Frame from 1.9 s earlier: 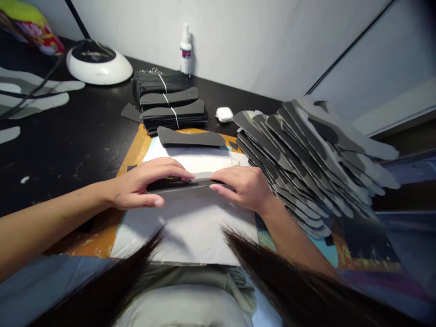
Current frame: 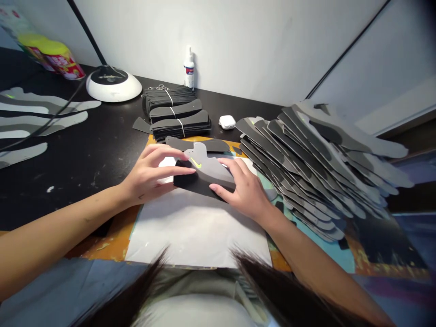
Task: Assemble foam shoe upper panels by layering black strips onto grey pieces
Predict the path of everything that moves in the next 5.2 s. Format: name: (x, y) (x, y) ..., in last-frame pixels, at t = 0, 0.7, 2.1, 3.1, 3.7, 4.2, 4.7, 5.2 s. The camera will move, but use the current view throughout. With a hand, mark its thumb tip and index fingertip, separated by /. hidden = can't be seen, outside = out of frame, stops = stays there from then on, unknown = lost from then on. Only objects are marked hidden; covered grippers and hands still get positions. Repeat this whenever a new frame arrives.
left hand: (182, 178)/(192, 171) (190, 191)/(193, 177) (186, 180)/(182, 183) (187, 178)/(182, 183) (188, 182)/(179, 185) (186, 181)/(174, 185) (184, 187)/(171, 187) (184, 184)/(172, 186)
right hand: (210, 184)/(216, 162) (213, 186)/(214, 167) (207, 192)/(194, 184) (205, 194)/(189, 186) (205, 195)/(187, 187) (204, 196)/(187, 185) (205, 197)/(191, 196) (204, 197)/(192, 197)

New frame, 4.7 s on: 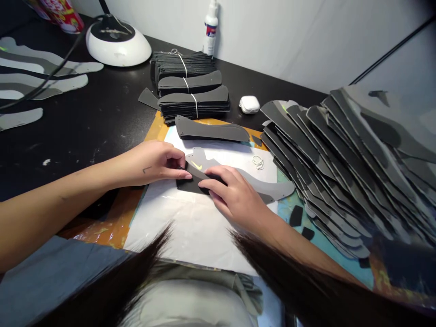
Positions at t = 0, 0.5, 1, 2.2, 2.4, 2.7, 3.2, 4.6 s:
grey shoe panel with black strip attached: (219, 174) (220, 175) (219, 176) (219, 176) (218, 172) (219, 171) (217, 172) (208, 161)
left hand: (192, 176)/(177, 174) (192, 173)/(178, 173) (192, 174)/(178, 172) (188, 164)/(175, 159) (188, 166)/(172, 158) (180, 135)/(171, 145) (180, 154)/(181, 153) (171, 139)/(177, 120)
right hand: (214, 190)/(199, 187) (213, 190)/(199, 188) (212, 190)/(199, 188) (211, 192)/(192, 180) (211, 187)/(223, 151) (213, 187)/(222, 166) (212, 188)/(214, 165) (236, 183)/(225, 171)

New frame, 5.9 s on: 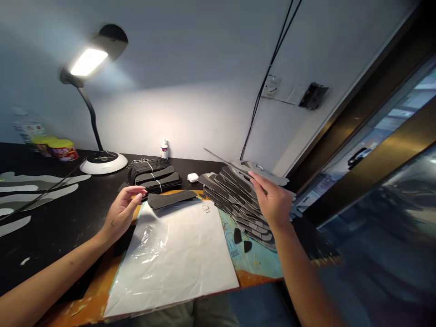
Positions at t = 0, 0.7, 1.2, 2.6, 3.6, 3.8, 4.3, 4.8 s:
grey and white shoe panel with green swoosh: hidden outside hidden (183, 227) (174, 232) stops
left hand: (143, 194)/(143, 190) (28, 181)/(17, 178) unknown
right hand: (251, 179)/(246, 173) (233, 219)/(229, 213) (234, 222)/(227, 220) (209, 218)/(212, 214) (184, 191)/(183, 189) (182, 195)/(181, 188) (176, 200)/(174, 194) (173, 189)/(172, 193)

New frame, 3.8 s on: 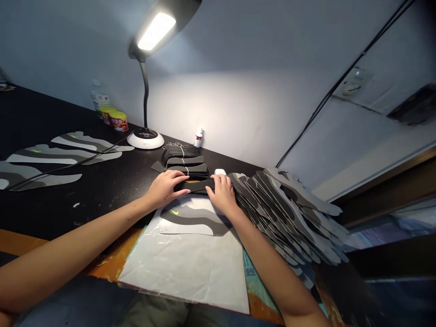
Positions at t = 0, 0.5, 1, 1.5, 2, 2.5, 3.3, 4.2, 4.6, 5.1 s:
black foam strip: hidden hidden (190, 183) (192, 175) (201, 207) (201, 213) (203, 214) (207, 217) (191, 237) (187, 240)
grey and white shoe panel with green swoosh: (29, 177) (29, 177) (29, 177) (29, 177) (29, 177) (29, 177) (8, 183) (95, 210) stops
left hand: (190, 189)/(190, 181) (189, 187)/(190, 181) (185, 185)/(190, 181) (181, 179)/(190, 178) (170, 206)/(181, 193) (169, 217)/(173, 208) (113, 186)/(100, 181) (168, 212)/(171, 201) (180, 229)/(180, 218) (171, 236)/(163, 235)
right hand: (207, 187)/(207, 179) (200, 190)/(199, 184) (200, 179)/(197, 183) (194, 182)/(193, 171) (211, 207)/(208, 202) (208, 215)/(209, 215) (208, 216)/(214, 219) (210, 219)/(210, 219) (199, 234)/(197, 233) (194, 235)/(192, 236)

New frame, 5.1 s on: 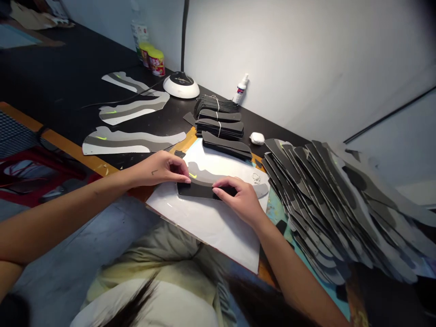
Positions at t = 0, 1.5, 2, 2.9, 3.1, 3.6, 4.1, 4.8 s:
left hand: (192, 182)/(185, 181) (191, 181)/(186, 182) (190, 182)/(186, 182) (188, 175)/(188, 178) stops

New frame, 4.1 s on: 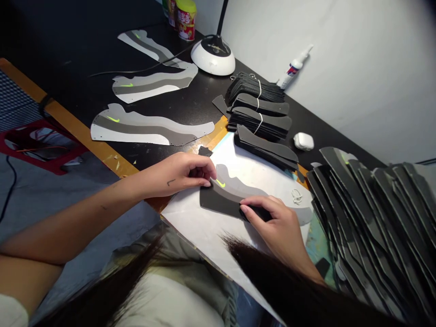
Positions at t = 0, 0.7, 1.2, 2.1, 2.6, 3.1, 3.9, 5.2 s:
black foam strip: (231, 203) (231, 206) (232, 206) (236, 206) (237, 209) (237, 209) (242, 210) (244, 209)
left hand: (212, 182)/(213, 183) (212, 181)/(210, 183) (191, 201)/(204, 187) (196, 238)/(215, 190) (196, 238)/(216, 191) (195, 239)/(218, 200) (200, 273)/(223, 205) (229, 287)/(242, 204)
right hand: (244, 205)/(239, 206) (244, 205)/(240, 206) (244, 205)/(239, 205) (252, 205)/(250, 205) (252, 211)/(252, 212) (251, 210)/(249, 213) (252, 211)/(243, 210) (253, 207)/(245, 206)

